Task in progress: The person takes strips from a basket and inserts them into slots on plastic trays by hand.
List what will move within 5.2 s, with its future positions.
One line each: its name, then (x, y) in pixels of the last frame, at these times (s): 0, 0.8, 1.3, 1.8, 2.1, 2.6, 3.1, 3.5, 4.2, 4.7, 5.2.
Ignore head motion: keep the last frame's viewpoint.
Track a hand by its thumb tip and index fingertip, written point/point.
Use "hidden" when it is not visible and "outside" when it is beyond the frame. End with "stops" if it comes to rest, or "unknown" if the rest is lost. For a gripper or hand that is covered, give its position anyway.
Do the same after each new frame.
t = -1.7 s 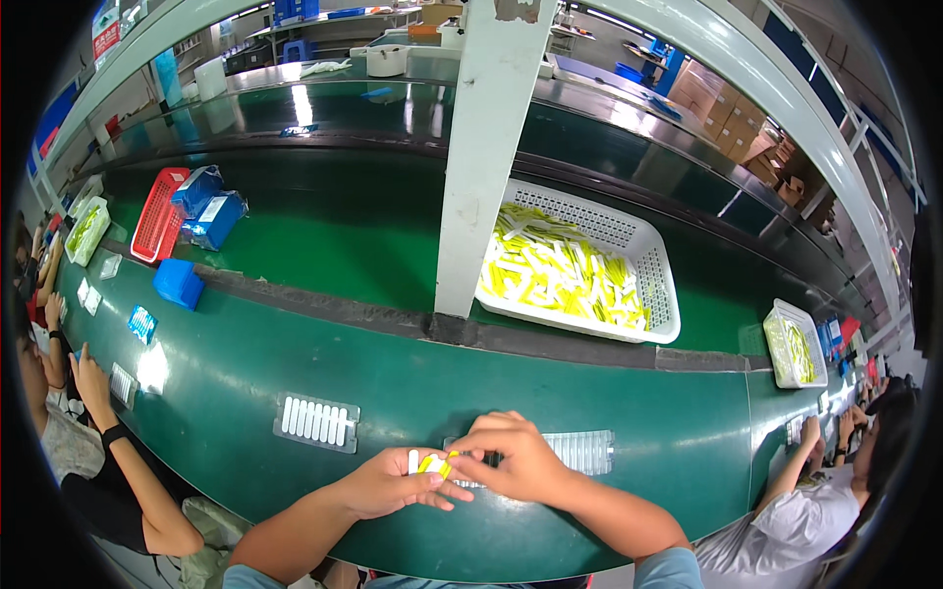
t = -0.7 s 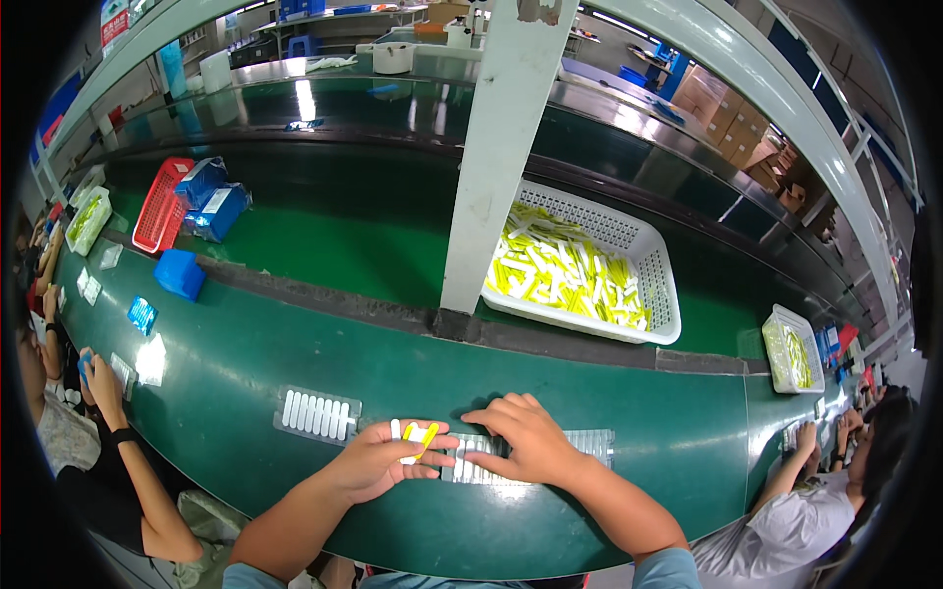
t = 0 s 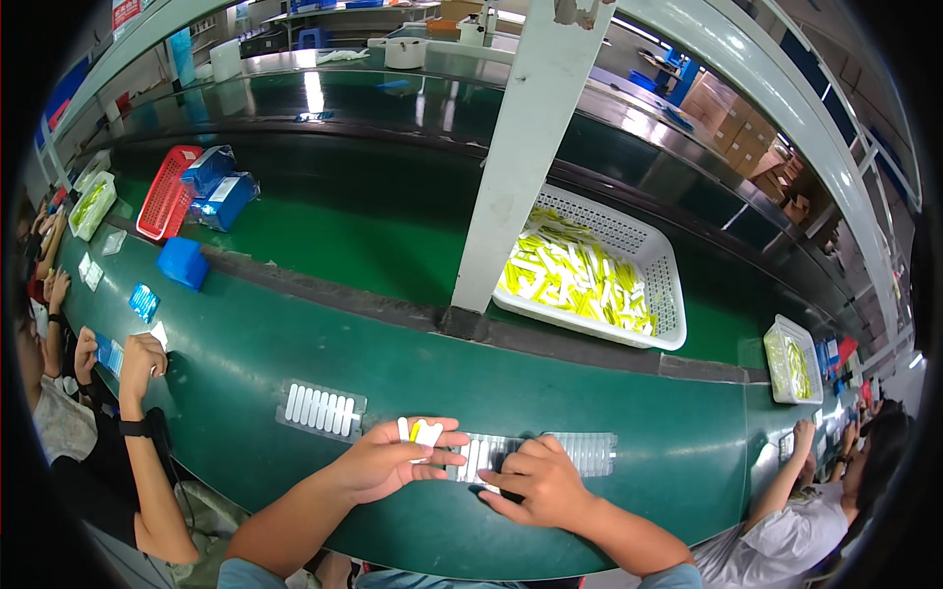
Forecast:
bunch of yellow and white strips: (420, 433) (453, 469) (440, 446) (443, 446) (442, 443) (455, 466) (458, 470) (450, 460) (439, 480) (435, 483) (435, 489)
yellow and white strip: hidden (482, 430) (509, 452) (498, 451) hidden hidden hidden hidden hidden hidden hidden
yellow and white strip: hidden hidden hidden hidden hidden hidden (458, 434) (495, 411) hidden hidden hidden
left hand: (430, 441)/(451, 426) (454, 479)/(480, 467) (443, 459)/(468, 441) (444, 458)/(469, 440) (443, 456)/(468, 437) (459, 476)/(483, 467) (461, 481)/(486, 474) (450, 478)/(477, 466) (460, 487)/(460, 474) stops
right hand: (490, 491)/(489, 477) (501, 430)/(500, 427) (526, 448)/(525, 444) (501, 454)/(501, 435) (502, 455)/(503, 426) (469, 449)/(463, 438) (481, 434)/(478, 430) (519, 411)/(520, 410) (503, 454)/(502, 428) (487, 494)/(485, 484) (490, 497)/(485, 486)

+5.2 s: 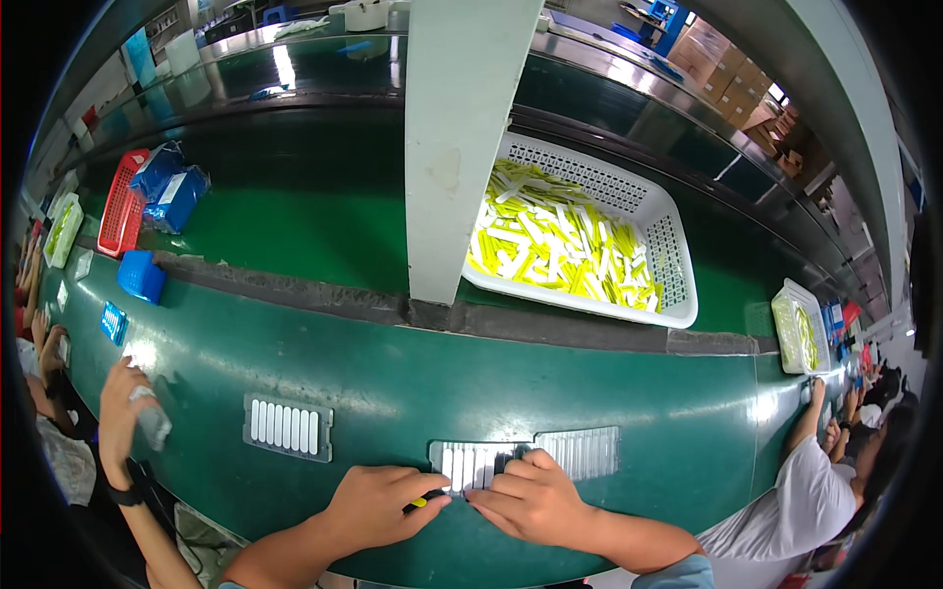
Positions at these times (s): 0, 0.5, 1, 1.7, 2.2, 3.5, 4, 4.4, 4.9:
bunch of yellow and white strips: (418, 502) (416, 493) (423, 485) (434, 485) (431, 480) (408, 451) (413, 454) stops
yellow and white strip: hidden (497, 396) (525, 356) stops
yellow and white strip: hidden hidden hidden hidden (494, 426) (479, 469) hidden hidden hidden
left hand: (445, 502)/(443, 486) (447, 500)/(446, 474) (437, 498)/(467, 482) (432, 496)/(463, 481) (435, 486)/(456, 482) (414, 466)/(431, 443) (419, 471)/(436, 446) stops
right hand: (480, 506)/(474, 496) (482, 497)/(482, 453) (479, 510)/(474, 492) (462, 477)/(456, 470) (515, 448)/(507, 425) (486, 474)/(488, 463) (500, 486)/(499, 463) (491, 498)/(487, 464) (476, 488)/(470, 457)

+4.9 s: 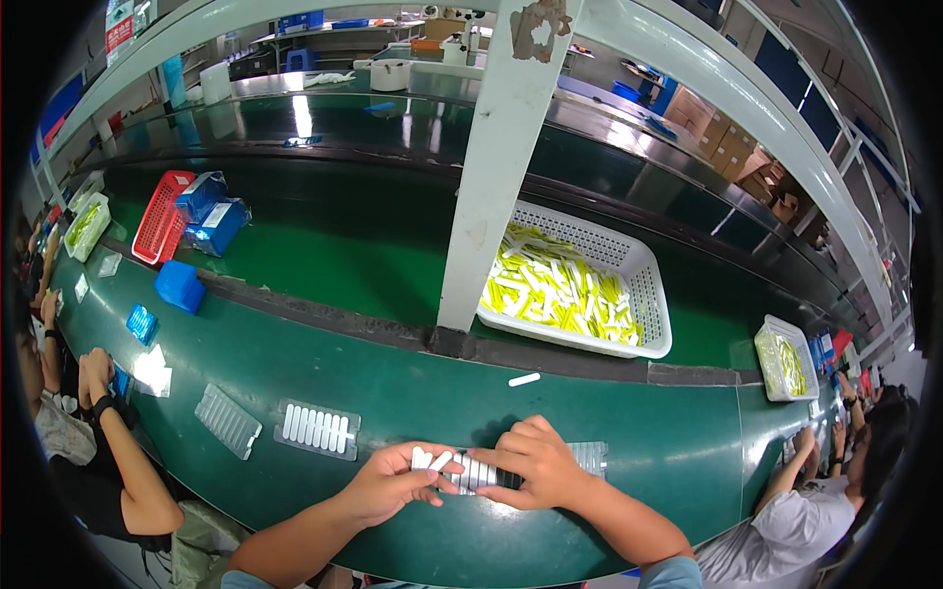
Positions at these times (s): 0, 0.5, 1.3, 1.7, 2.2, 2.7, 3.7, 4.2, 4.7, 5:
bunch of yellow and white strips: (429, 461) (445, 490) (453, 485) (458, 481) (446, 460) (467, 480) (471, 507) (461, 483) stops
left hand: (434, 475)/(451, 454) (453, 503)/(467, 453) (448, 497)/(472, 490) (447, 489)/(473, 489) (431, 467)/(455, 466) (448, 488)/(472, 487) (463, 518)/(484, 515) (449, 495)/(471, 491) unknown
right hand: (481, 487)/(476, 458) (457, 491)/(453, 478) (476, 488)/(468, 477) (486, 472)/(478, 459) (509, 473)/(504, 455) (478, 486)/(474, 472) (489, 507)/(489, 495) (521, 463)/(521, 453) (517, 471)/(517, 446) (491, 491)/(490, 472)

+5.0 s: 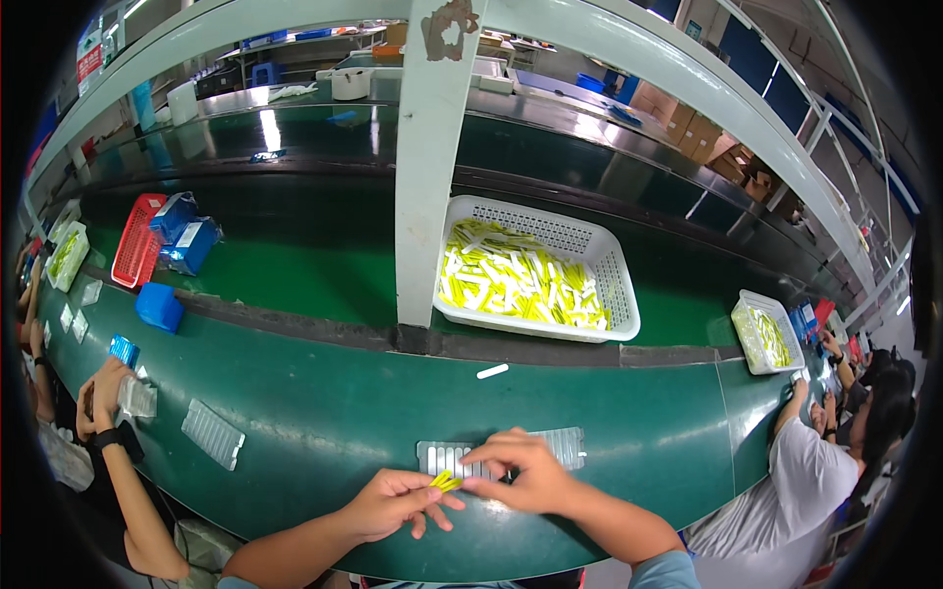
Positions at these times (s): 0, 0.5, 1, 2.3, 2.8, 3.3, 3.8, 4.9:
clear slotted plastic tray: (461, 462) (461, 462) (461, 462) (461, 463) (465, 464) (466, 464) (282, 403) (278, 398)
clear slotted plastic tray: (551, 449) (541, 454) (552, 452) (539, 448) (539, 448) (541, 450) (536, 451) (520, 462)
clear slotted plastic tray: (212, 433) (212, 433) (212, 433) (212, 433) (212, 433) (212, 433) (212, 433) (432, 465)
yellow and white strip: hidden (518, 436) (532, 464) (530, 451) hidden hidden hidden hidden
yellow and white strip: hidden hidden hidden (554, 457) (538, 451) (534, 453) (530, 453) (502, 463)
left hand: (432, 492)/(453, 489) (436, 494)/(453, 490) (423, 477)/(438, 473) (473, 497)/(478, 464) (479, 490)/(473, 436) (473, 491)/(468, 432) (283, 439)/(264, 371) (418, 475)/(413, 433)
right hand: (468, 483)/(465, 464) (530, 443)/(530, 436) (541, 489)/(533, 468) (557, 457)/(559, 450) (536, 452)/(536, 446) (526, 447)/(521, 421) (531, 438)/(534, 423) (546, 407)/(547, 404)

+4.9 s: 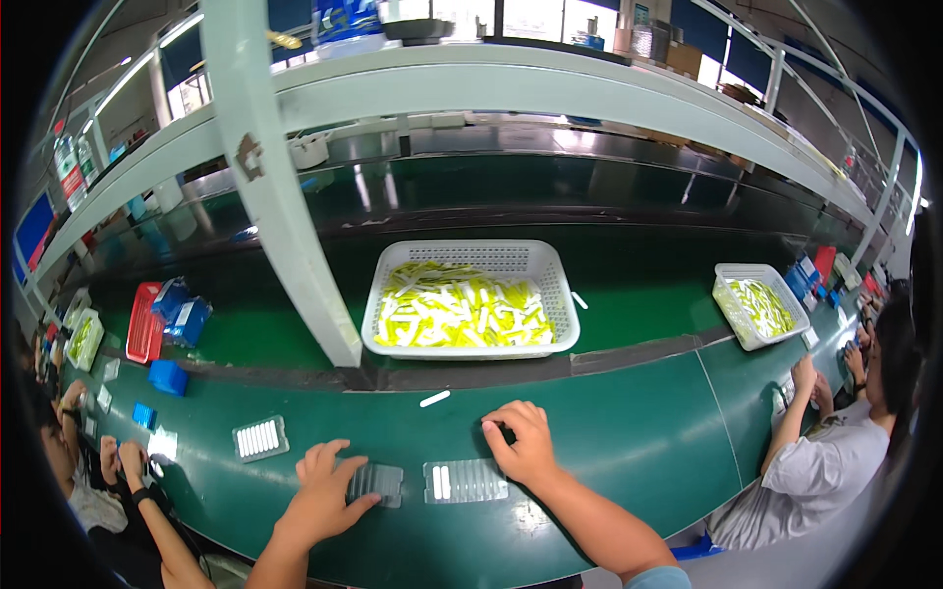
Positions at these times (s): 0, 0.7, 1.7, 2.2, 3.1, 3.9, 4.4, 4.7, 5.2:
bunch of yellow and white strips: hidden hidden hidden hidden hidden (533, 303) (515, 262) (510, 265) (509, 257)
left hand: (374, 497)/(364, 460) (465, 357)/(461, 292) (493, 316)/(517, 302) (502, 321)/(516, 310) (524, 354)/(539, 314) (528, 326)/(531, 316) (530, 276)/(528, 274) (524, 277)/(516, 281) (523, 262)/(521, 267)

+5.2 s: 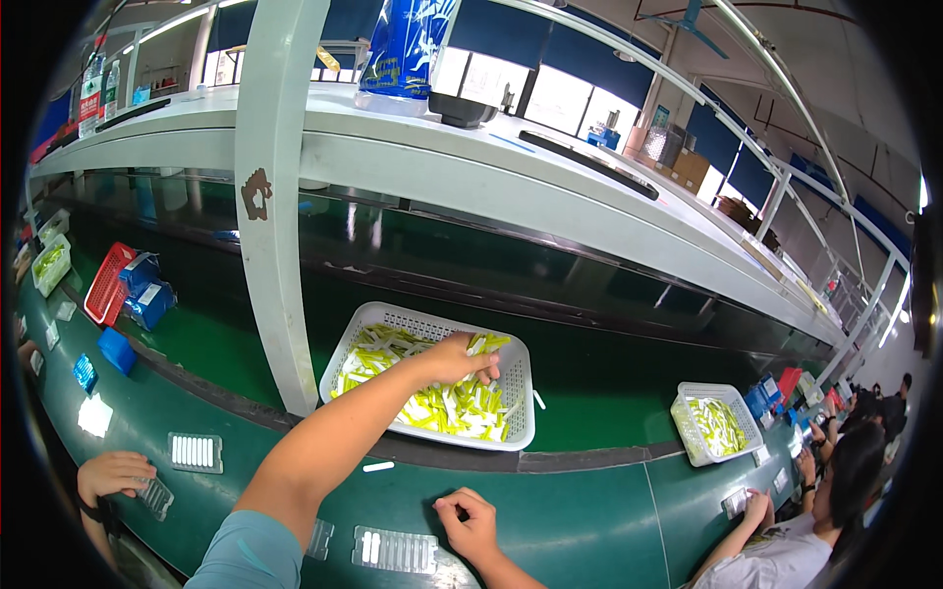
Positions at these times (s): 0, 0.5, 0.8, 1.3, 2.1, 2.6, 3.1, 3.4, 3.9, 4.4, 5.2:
bunch of yellow and white strips: (485, 346) (459, 335) (429, 353) (364, 551) (329, 548) (328, 540) (331, 550) (333, 553) (358, 579) (358, 576) (327, 549)
left hand: (498, 355)/(494, 358) (481, 330)/(475, 337) (453, 340)/(451, 353) (390, 553)/(389, 565) (358, 556)/(349, 553) (353, 561)/(342, 557) (359, 557)/(346, 568) (362, 563)/(358, 570) outside outside (351, 545)/(350, 547)
right hand: (437, 502)/(440, 506) (436, 502)/(439, 506) (437, 501)/(438, 503) (401, 543)/(388, 510) outside/(320, 516) (335, 576)/(321, 517) outside/(314, 519) outside/(316, 524) (362, 572)/(337, 552) (380, 573)/(365, 571) (334, 579)/(327, 509)

